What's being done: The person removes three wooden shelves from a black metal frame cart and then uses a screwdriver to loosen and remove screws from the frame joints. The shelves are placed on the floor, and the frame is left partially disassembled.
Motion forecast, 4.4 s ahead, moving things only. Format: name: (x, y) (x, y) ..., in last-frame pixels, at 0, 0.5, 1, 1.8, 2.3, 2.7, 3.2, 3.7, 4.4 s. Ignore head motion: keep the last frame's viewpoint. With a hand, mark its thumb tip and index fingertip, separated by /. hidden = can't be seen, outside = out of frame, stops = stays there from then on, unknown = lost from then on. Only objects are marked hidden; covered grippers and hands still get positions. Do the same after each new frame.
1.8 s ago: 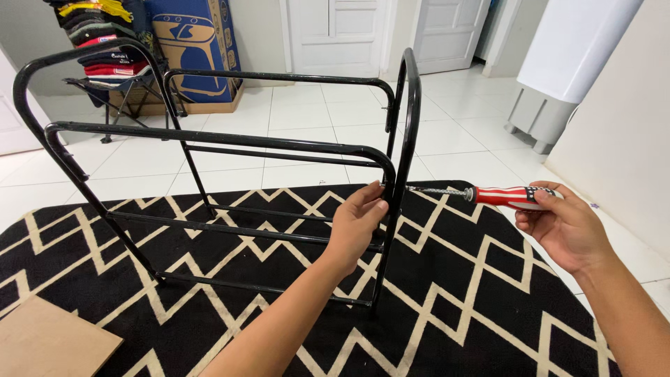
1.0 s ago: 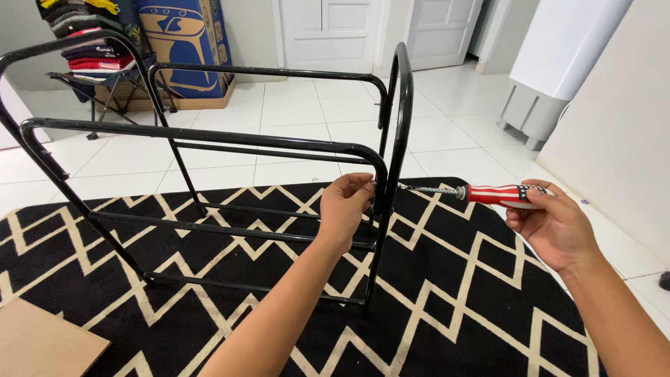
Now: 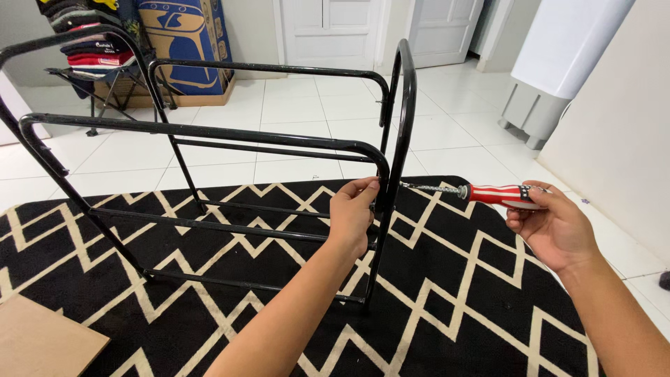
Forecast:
screwdriver with stars-and-stripes handle: (482, 193) (497, 188) (495, 200) (498, 268) (461, 253) (443, 274) (467, 317) (484, 341) (424, 248)
left hand: (375, 181)/(381, 182) (374, 183)/(380, 183) (414, 226)/(424, 213) (438, 224)/(440, 209) (436, 242)/(432, 226) (427, 262)/(419, 255) (401, 293)/(394, 282) (402, 295)/(397, 285) (393, 234)/(384, 229)
right hand: (531, 189)/(524, 186) (551, 187)/(540, 190) (547, 191)/(540, 197) (459, 232)/(456, 232) (440, 253)/(440, 250) (431, 272)/(434, 270) (424, 300)/(426, 299) (441, 315)/(444, 314) (407, 215)/(404, 213)

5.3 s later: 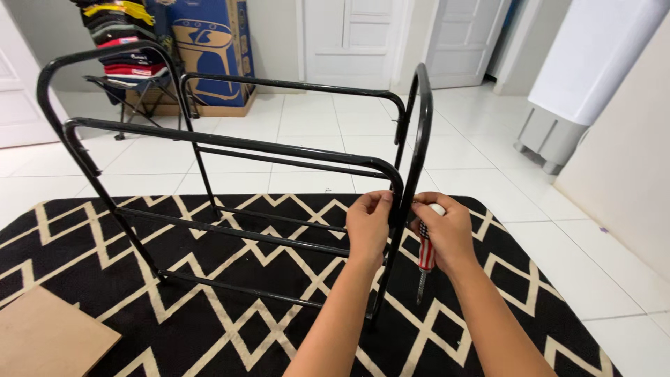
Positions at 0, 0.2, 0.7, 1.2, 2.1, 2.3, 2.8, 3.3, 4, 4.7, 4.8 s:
screwdriver with stars-and-stripes handle: (427, 254) (430, 255) (431, 259) (429, 258) (451, 232) (480, 204) (490, 205) stops
left hand: (387, 193)/(393, 194) (387, 195)/(393, 197) (384, 198)/(391, 196) (379, 195)/(391, 194) (383, 199)/(382, 189) (391, 207)/(384, 191) stops
right hand: (414, 202)/(410, 200) (417, 198)/(408, 205) (410, 200)/(405, 204) (413, 199)/(409, 199) (465, 185)/(464, 181) (528, 169)/(521, 176) (548, 192)/(534, 195) (545, 188)/(533, 195) (539, 193)/(529, 206) (542, 204)/(536, 199) (544, 207)/(536, 199)

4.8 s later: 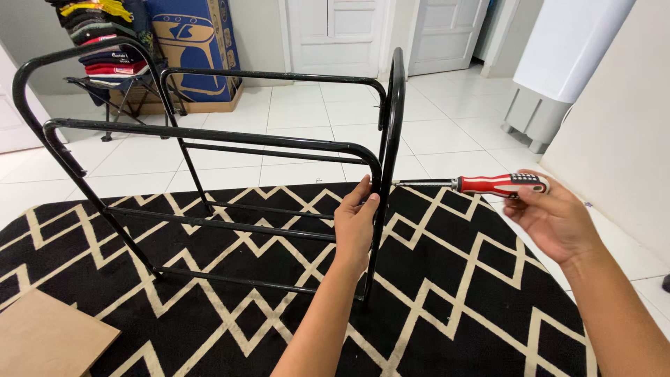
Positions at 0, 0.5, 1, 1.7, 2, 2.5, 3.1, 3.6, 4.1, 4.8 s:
right hand: (524, 185)/(517, 178) (525, 188)/(520, 179) (524, 184)/(518, 175) (527, 184)/(520, 174) (532, 172)/(506, 188) (538, 177)/(512, 189) (543, 175)/(512, 186) (523, 193)/(516, 177) (523, 186)/(523, 173) (522, 200)/(515, 183)

